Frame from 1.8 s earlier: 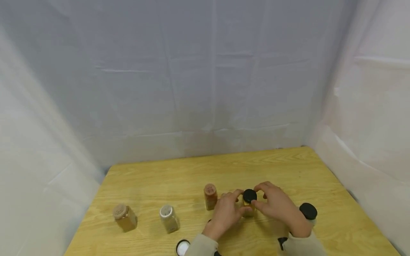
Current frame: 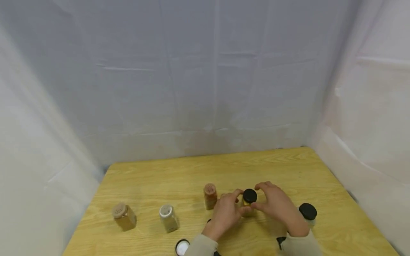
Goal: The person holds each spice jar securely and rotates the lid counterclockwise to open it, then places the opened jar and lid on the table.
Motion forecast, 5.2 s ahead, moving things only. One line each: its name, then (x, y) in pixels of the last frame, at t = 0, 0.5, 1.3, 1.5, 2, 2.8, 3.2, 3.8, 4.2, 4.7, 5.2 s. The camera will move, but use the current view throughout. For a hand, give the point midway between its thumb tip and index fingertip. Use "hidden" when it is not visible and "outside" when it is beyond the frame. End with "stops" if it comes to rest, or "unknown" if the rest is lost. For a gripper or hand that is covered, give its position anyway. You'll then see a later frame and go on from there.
right hand: (245, 195) (241, 195) (246, 197) (244, 196) (235, 194) (240, 195) (236, 193) (242, 195) (237, 194) (245, 198) (236, 193)

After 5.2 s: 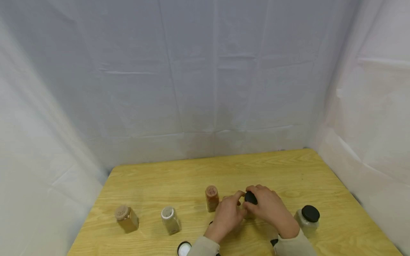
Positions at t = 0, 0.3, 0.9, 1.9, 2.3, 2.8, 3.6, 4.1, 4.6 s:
right hand: (237, 195) (244, 197) (238, 196) (237, 196) (244, 198) (239, 196) (245, 198) (238, 195) (245, 199)

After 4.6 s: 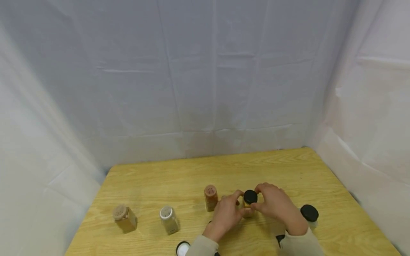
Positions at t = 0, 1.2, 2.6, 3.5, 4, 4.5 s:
black lid of the yellow spice jar: (250, 197) (250, 196) (249, 193) (253, 228) (248, 235) (249, 236)
left hand: (242, 199) (240, 199) (240, 199) (242, 199) (242, 197) (269, 197)
right hand: (244, 198) (240, 195) (239, 192) (242, 225) (240, 231) (273, 210)

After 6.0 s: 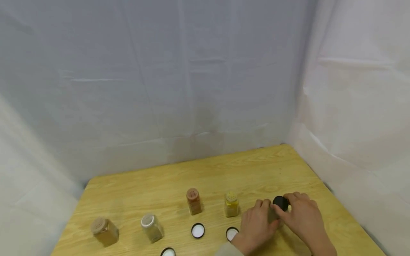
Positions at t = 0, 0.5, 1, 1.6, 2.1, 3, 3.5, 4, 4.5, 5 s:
right hand: (270, 201) (275, 203) (262, 199) (274, 204) (263, 199) (264, 200) (274, 203) (263, 200) (273, 204) (264, 199)

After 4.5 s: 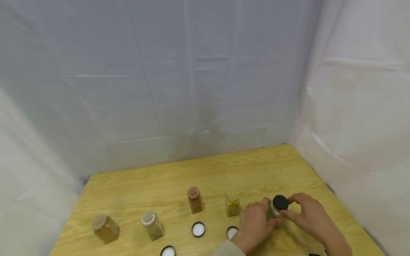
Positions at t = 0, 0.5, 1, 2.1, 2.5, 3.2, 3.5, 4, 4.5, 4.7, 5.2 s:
right hand: (274, 204) (265, 199) (274, 202) (275, 203) (266, 200) (273, 203) (269, 202) (271, 200) (270, 202) (265, 199) (271, 202)

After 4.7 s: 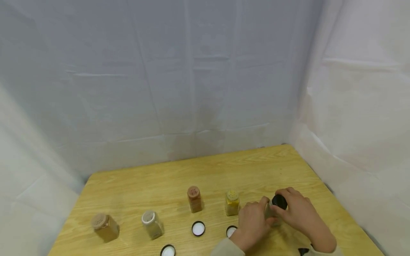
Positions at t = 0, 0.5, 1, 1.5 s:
black lid of the gray spice jar: (280, 202) (279, 201) (279, 201) (291, 206)
right hand: (264, 199) (271, 201) (265, 198) (277, 200)

